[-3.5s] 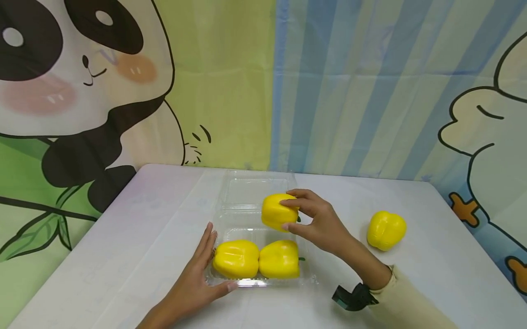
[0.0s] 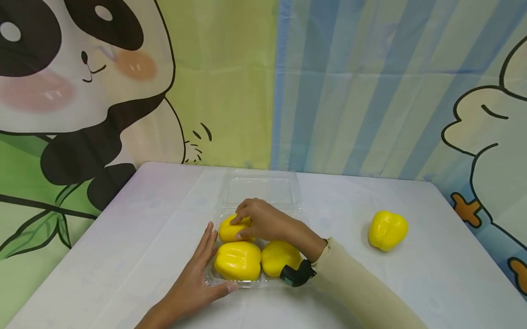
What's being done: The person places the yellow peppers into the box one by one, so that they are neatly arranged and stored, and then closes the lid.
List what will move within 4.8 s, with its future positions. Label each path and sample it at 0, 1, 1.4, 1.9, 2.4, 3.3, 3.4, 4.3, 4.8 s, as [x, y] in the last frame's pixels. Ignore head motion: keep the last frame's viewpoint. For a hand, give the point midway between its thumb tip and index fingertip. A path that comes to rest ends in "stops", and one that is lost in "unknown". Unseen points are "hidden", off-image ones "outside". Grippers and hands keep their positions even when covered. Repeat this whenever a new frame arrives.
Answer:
right hand: [231, 232] [234, 231] [234, 231] [234, 225] [236, 226] [262, 225] [266, 224] [305, 226] [324, 227]

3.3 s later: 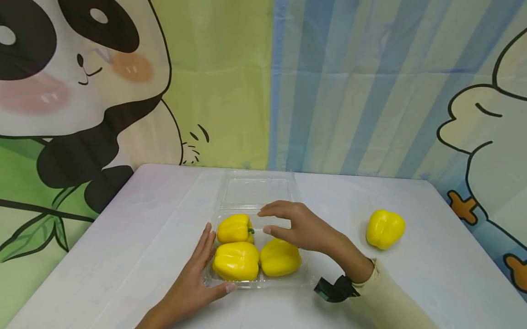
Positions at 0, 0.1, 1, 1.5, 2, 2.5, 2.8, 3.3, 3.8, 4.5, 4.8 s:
right hand: [259, 225] [264, 224] [302, 226] [322, 226] [342, 226] [362, 217] [376, 215] [391, 219] [383, 226] stops

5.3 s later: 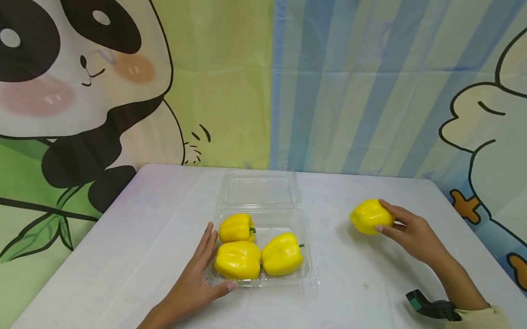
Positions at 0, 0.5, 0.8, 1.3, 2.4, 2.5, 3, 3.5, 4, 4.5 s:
yellow bell pepper: [371, 217] [354, 215] [343, 213] [328, 213] [293, 211] [289, 212] [280, 213] [276, 221] stops
right hand: [378, 215] [361, 212] [349, 212] [333, 211] [296, 211] [293, 211] [281, 211] [278, 219] stops

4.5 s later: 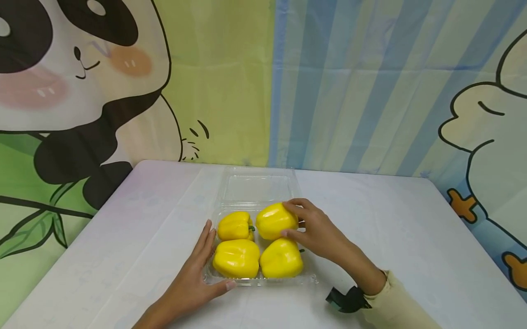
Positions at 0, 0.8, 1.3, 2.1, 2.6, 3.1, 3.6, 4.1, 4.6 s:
right hand: [280, 219] [275, 221] [276, 222] [277, 220] [277, 220] [288, 206] [301, 188] stops

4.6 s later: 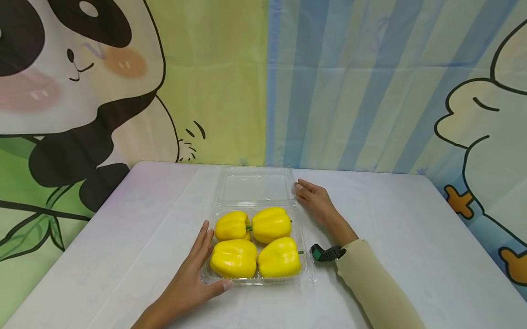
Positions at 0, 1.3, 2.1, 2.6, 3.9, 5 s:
right hand: [297, 184] [295, 176] [298, 168] [299, 168] [308, 200] [310, 236]

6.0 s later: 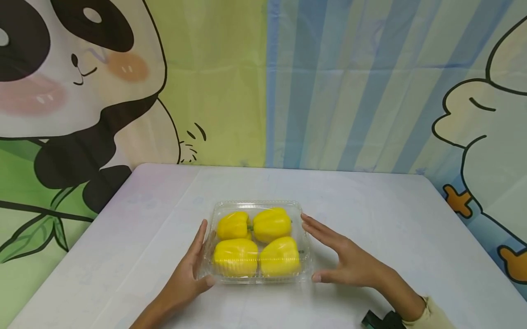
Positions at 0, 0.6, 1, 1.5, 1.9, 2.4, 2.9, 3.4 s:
left hand: [209, 246] [215, 252] [213, 249] [205, 257] [202, 275] [203, 279] stops

